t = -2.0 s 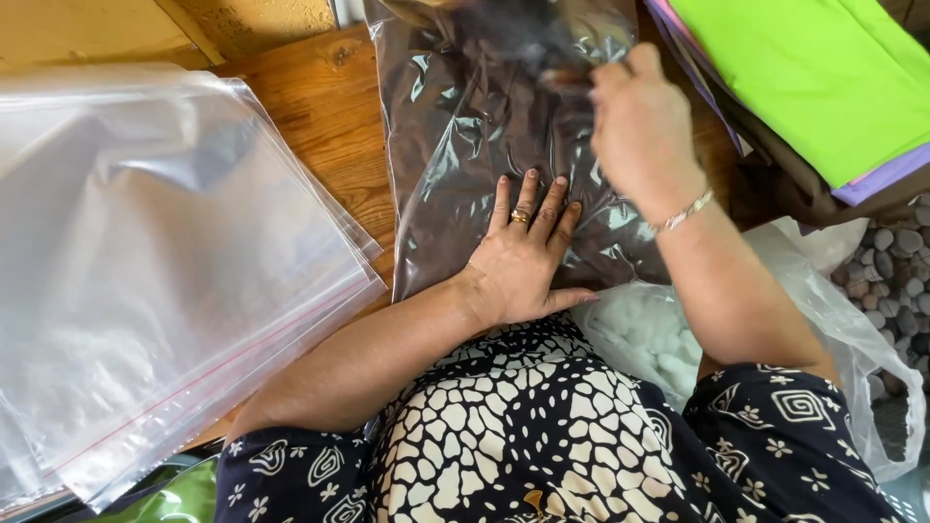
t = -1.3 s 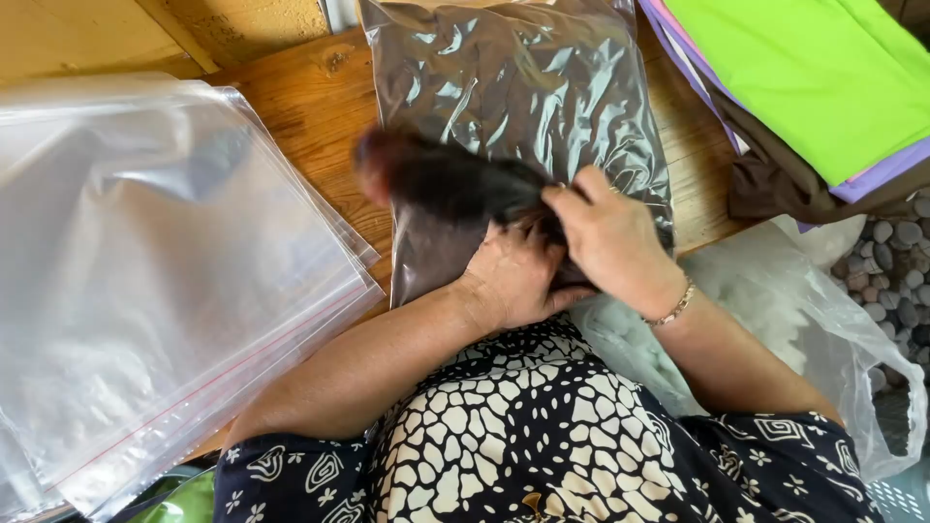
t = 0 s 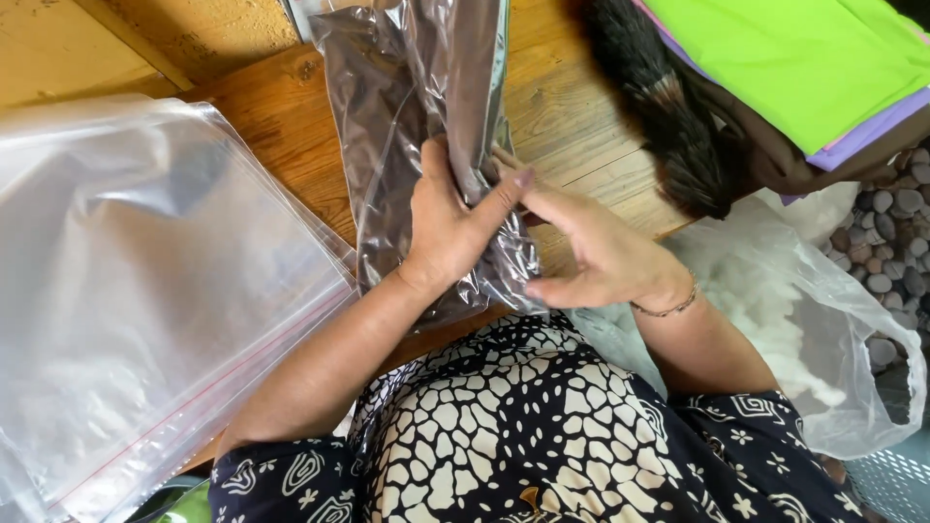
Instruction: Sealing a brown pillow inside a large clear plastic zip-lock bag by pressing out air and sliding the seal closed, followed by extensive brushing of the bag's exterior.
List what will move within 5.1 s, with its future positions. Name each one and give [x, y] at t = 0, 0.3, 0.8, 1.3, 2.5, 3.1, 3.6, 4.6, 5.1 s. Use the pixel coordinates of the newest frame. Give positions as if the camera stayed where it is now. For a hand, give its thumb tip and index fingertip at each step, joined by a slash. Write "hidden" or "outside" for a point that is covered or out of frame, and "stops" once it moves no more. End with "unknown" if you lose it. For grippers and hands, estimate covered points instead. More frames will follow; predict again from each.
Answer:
brown pillow in clear zip-lock bag: [433, 153] [480, 174] [497, 170] [488, 165] [491, 165] [489, 167] [494, 165] [507, 194] [500, 192]
black and red feather duster: [661, 105] [661, 105] [661, 105] [668, 71] [564, 41] [644, 110] [651, 117] [534, 75] [618, 66]
left hand: [532, 173]/[470, 144] [430, 143]/[429, 112] [358, 135]/[304, 52] [531, 204]/[509, 141] [548, 247]/[504, 148] [542, 230]/[499, 138] [544, 209]/[508, 144] [526, 207]/[509, 148] [517, 184]/[501, 144]
right hand: [525, 281]/[491, 192] [634, 126]/[586, 128] [594, 160]/[606, 118] [690, 133]/[694, 113] [607, 103]/[601, 100] [663, 188]/[678, 194] [667, 191]/[685, 196] [566, 128]/[573, 126] [637, 135]/[649, 137]

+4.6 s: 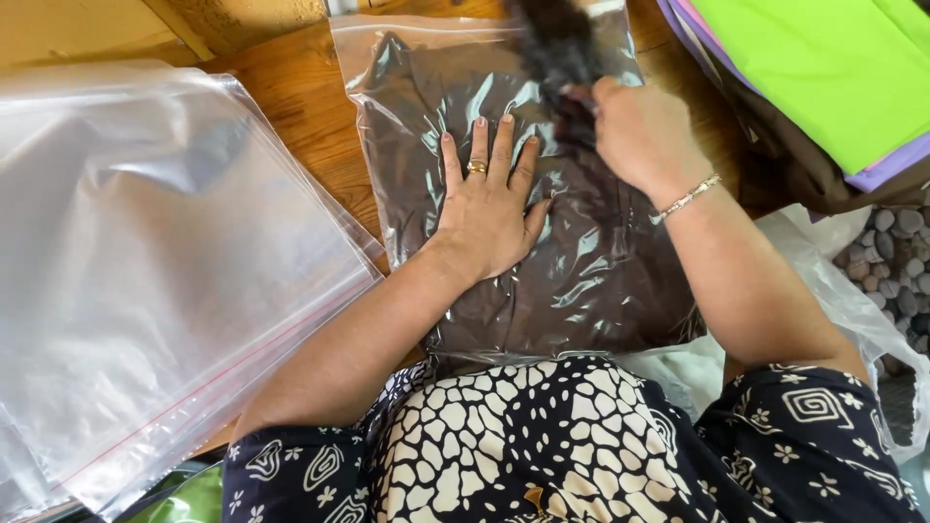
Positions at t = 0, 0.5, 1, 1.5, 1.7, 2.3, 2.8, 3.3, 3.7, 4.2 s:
brown pillow in clear zip-lock bag: [526, 189] [520, 186] [521, 185] [509, 179] [499, 171] [507, 163] stops
black and red feather duster: [564, 65] [653, 60] [599, 88] [624, 101] [629, 108] [575, 131] [562, 179] [568, 185] [627, 108] [665, 63]
left hand: [545, 203]/[531, 141] [539, 179]/[524, 137] [465, 126]/[427, 72] [456, 115]/[403, 67] [454, 111]/[422, 79] [494, 129]/[471, 94] [529, 173]/[482, 83] [543, 190]/[515, 114] [541, 189]/[507, 112] [529, 192]/[501, 123]
right hand: [590, 123]/[598, 120] [663, 134]/[675, 136] [636, 171]/[642, 167] [644, 180]/[656, 179] [644, 187]/[644, 167] [600, 243]/[618, 183] [651, 276]/[632, 239] [662, 279]/[637, 247] [708, 190]/[689, 162] [669, 133]/[686, 97]

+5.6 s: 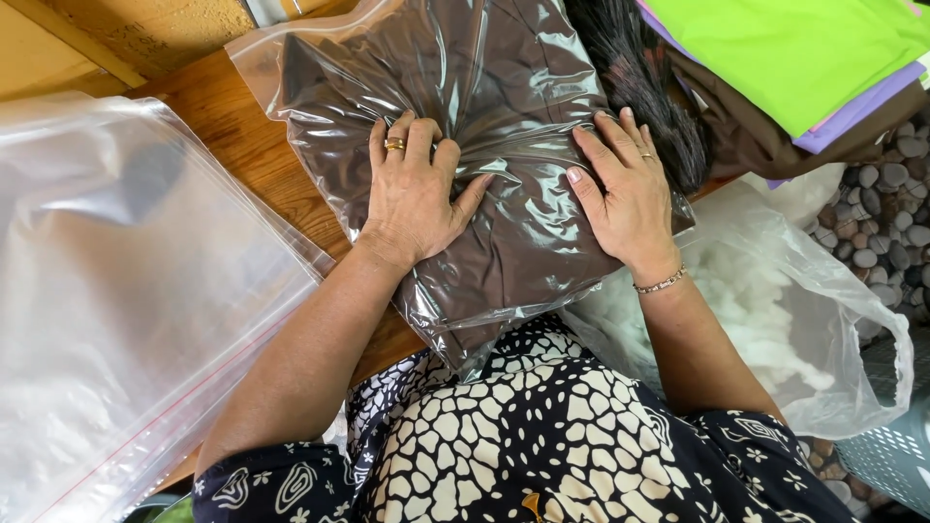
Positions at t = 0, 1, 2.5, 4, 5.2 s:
black and red feather duster: [639, 84] [639, 84] [453, 87] [641, 77] [500, 163]
left hand: [489, 177]/[445, 168] [487, 176]/[453, 156] [478, 215]/[405, 109] [488, 201]/[429, 101] [480, 200]/[420, 104]
right hand: [568, 170]/[575, 131] [570, 170]/[578, 133] [568, 182]/[557, 151] [682, 146]/[674, 124] [618, 201]/[600, 181]

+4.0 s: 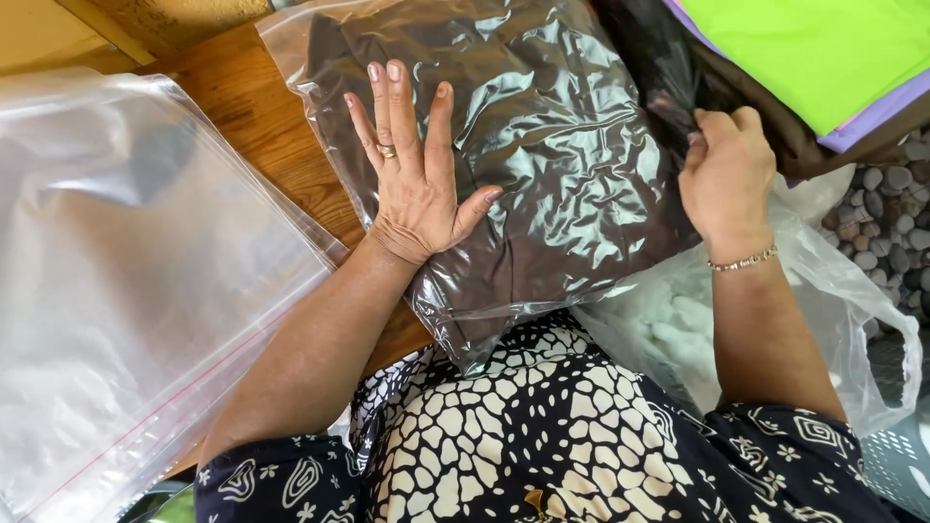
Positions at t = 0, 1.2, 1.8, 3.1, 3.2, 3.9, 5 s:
brown pillow in clear zip-lock bag: [497, 163] [493, 156] [487, 162] [490, 173] [505, 172] [511, 177] [514, 174]
black and red feather duster: [657, 73] [511, 156] [554, 60] [530, 75] [557, 67] [550, 72] [555, 74]
left hand: [500, 195]/[444, 92] [492, 194]/[434, 95] [506, 180]/[463, 114] [511, 172]/[470, 125] [499, 157]/[467, 132] [398, 79]/[362, 84] [394, 98]/[351, 80]
right hand: [695, 145]/[688, 121] [630, 199]/[613, 178] [630, 125]/[620, 109] [599, 138]/[592, 116] [627, 138]/[620, 114] [617, 158]/[614, 125] [620, 159]/[617, 127]

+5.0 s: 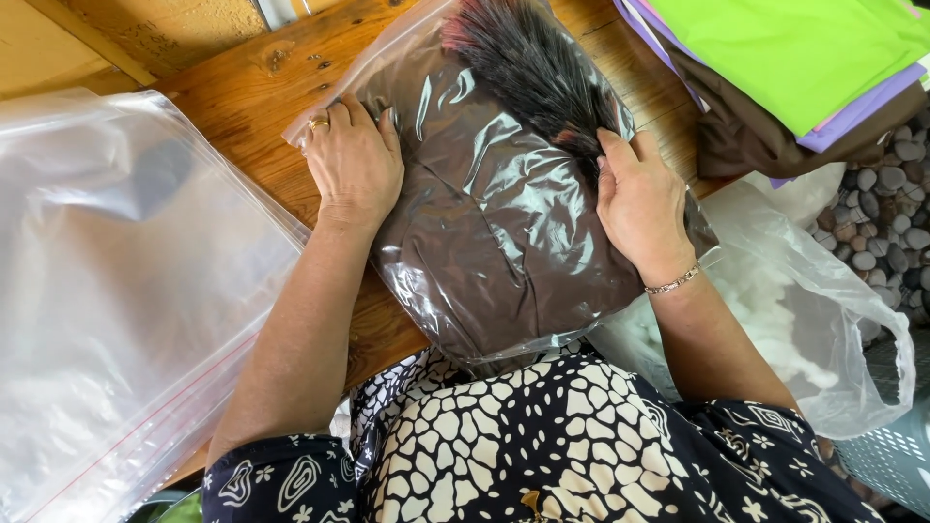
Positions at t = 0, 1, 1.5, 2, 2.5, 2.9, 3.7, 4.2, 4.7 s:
black and red feather duster: [541, 84] [539, 84] [509, 135] [524, 103] [525, 103] [523, 99] [457, 183] [523, 116] [499, 137]
left hand: [387, 111]/[344, 95] [385, 111]/[334, 97] [383, 123]/[342, 98] [386, 111]/[343, 103] [390, 120]/[350, 114] [391, 119]/[352, 115] [412, 128]/[360, 109] [383, 110]/[341, 105] [387, 118]/[343, 97]
right hand: [607, 164]/[603, 133] [607, 163]/[604, 132] [604, 195]/[588, 173] [604, 189]/[599, 159] [600, 188]/[594, 161] [601, 187]/[595, 160] [585, 234]/[565, 211] [628, 200]/[623, 170] [610, 223]/[592, 200]

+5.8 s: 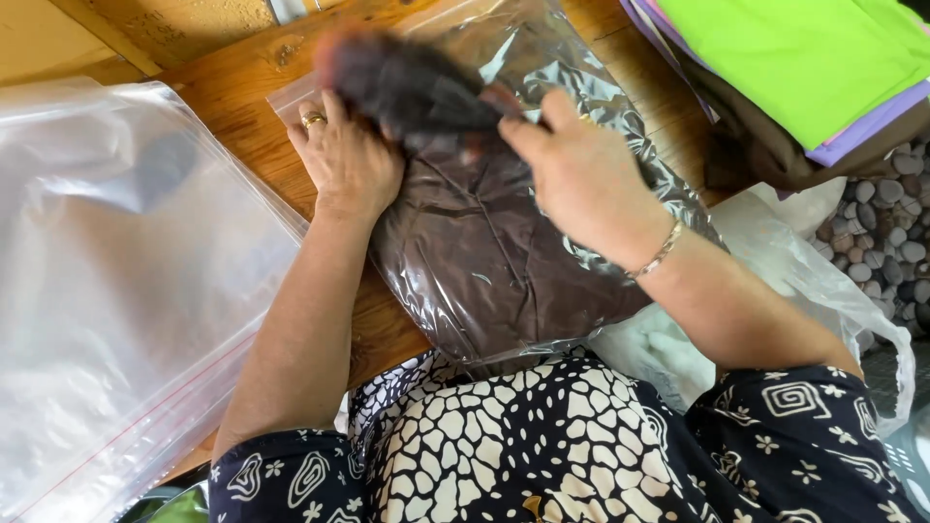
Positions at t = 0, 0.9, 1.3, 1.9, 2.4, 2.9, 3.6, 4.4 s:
brown pillow in clear zip-lock bag: [509, 186] [516, 177] [517, 176] [516, 172] [510, 177] [480, 182] [491, 185] [498, 184]
black and red feather duster: [424, 99] [569, 43] [629, 63] [624, 80] [615, 88] [535, 85] [514, 69] [572, 21]
left hand: [388, 114]/[358, 105] [391, 105]/[351, 103] [390, 102]/[353, 99] [387, 101]/[342, 86] [398, 83]/[347, 57] [501, 188]/[441, 106] [513, 203]/[459, 113] [512, 193]/[462, 105]
right hand: [544, 136]/[523, 109] [639, 113]/[621, 73] [667, 143]/[661, 118] [658, 167]/[677, 149] [620, 192]/[664, 155] [578, 194]/[586, 157] [617, 155]/[604, 129] [637, 99]/[615, 82]

